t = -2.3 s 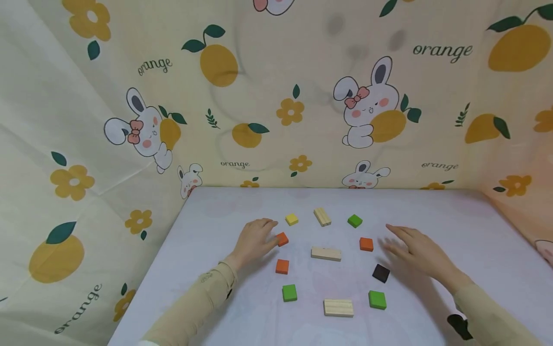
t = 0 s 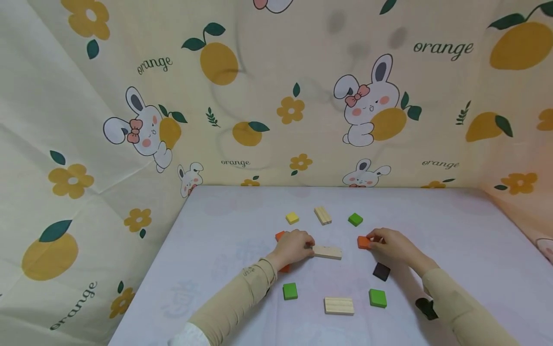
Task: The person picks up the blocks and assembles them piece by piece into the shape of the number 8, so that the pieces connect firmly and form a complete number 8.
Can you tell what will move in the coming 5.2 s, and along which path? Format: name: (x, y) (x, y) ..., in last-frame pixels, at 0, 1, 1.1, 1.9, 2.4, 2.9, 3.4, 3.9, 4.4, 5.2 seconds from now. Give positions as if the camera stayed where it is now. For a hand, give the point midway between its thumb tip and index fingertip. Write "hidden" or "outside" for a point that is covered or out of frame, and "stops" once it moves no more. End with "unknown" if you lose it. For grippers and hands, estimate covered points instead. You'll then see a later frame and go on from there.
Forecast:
orange square block: (364, 242) (352, 244) (350, 244) stops
right hand: (372, 243) (360, 244) (358, 244) stops

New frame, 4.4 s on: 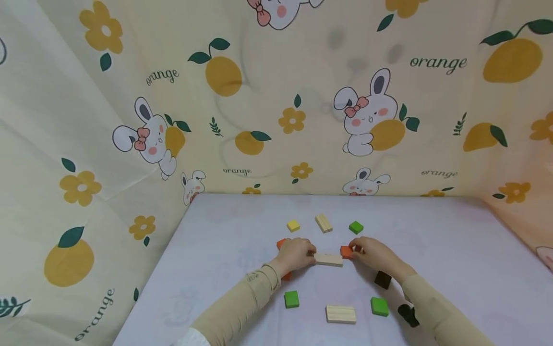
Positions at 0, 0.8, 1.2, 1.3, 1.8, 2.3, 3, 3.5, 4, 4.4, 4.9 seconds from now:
dark brown square block: (383, 280) (383, 280) (383, 280) (383, 280) (383, 280) (383, 280) (383, 280) (383, 280) (376, 277) (361, 273) (352, 274)
right hand: (355, 252) (355, 252) (357, 253) (356, 252) (355, 253) (355, 253) (378, 271) (388, 283) (381, 281) (367, 278) (358, 276)

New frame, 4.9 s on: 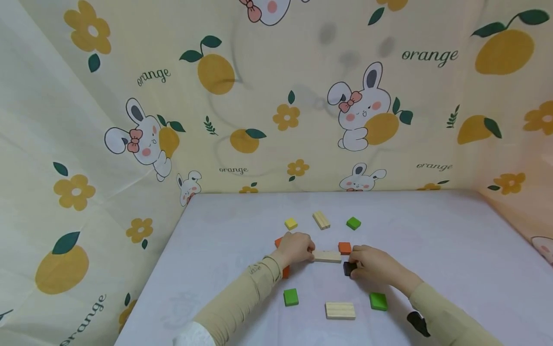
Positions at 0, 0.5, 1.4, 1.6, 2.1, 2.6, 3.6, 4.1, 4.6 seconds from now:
orange square block: (278, 242) (278, 242) (278, 242) (278, 242) (278, 242) (283, 242) (290, 242) (302, 244) (306, 245)
left hand: (319, 254) (320, 255) (318, 256) (316, 253) (298, 241) (287, 242) (296, 243) (306, 244) (310, 245)

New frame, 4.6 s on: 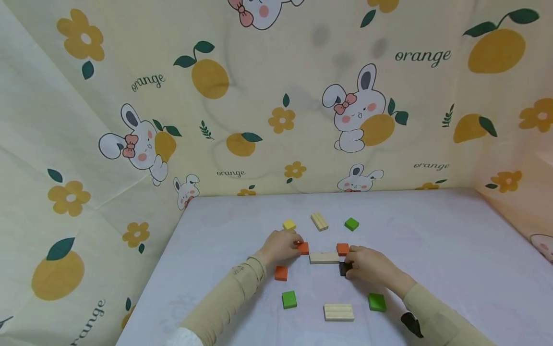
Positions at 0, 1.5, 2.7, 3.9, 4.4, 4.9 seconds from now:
orange square block: (281, 273) (281, 273) (287, 273) (305, 268) stops
left hand: (307, 248) (301, 253) (291, 273) (309, 268) stops
right hand: (351, 272) (352, 272) (352, 272) (352, 271) (352, 271) (363, 277)

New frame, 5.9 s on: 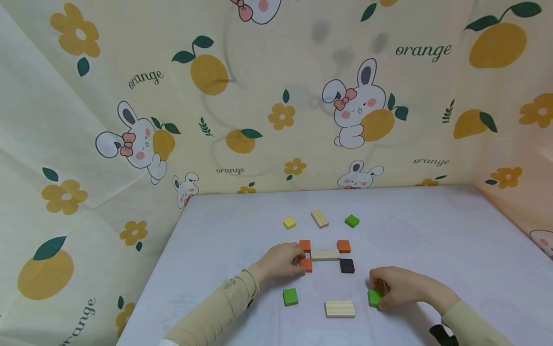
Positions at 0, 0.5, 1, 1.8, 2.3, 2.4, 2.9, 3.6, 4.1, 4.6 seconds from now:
green square block: (376, 298) (372, 294) (362, 286) (351, 282) (349, 281) stops
right hand: (381, 299) (377, 295) (365, 288) (357, 286) (354, 285) (354, 285) (352, 286) (353, 283) stops

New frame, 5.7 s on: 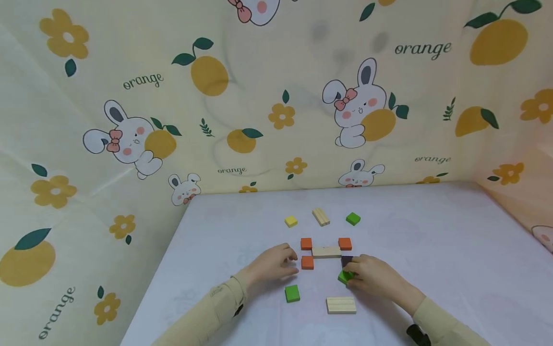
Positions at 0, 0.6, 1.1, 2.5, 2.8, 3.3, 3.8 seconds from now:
green square block: (292, 293) (290, 296) (298, 292) (313, 277) stops
wide striped wooden block: (341, 305) (341, 305) (341, 305) (341, 305) (341, 305) (338, 301) (331, 290)
left hand: (303, 266) (291, 298) (299, 293) (314, 281) stops
right hand: (352, 280) (351, 284) (351, 285) (352, 281) (347, 290) (342, 301) (336, 292)

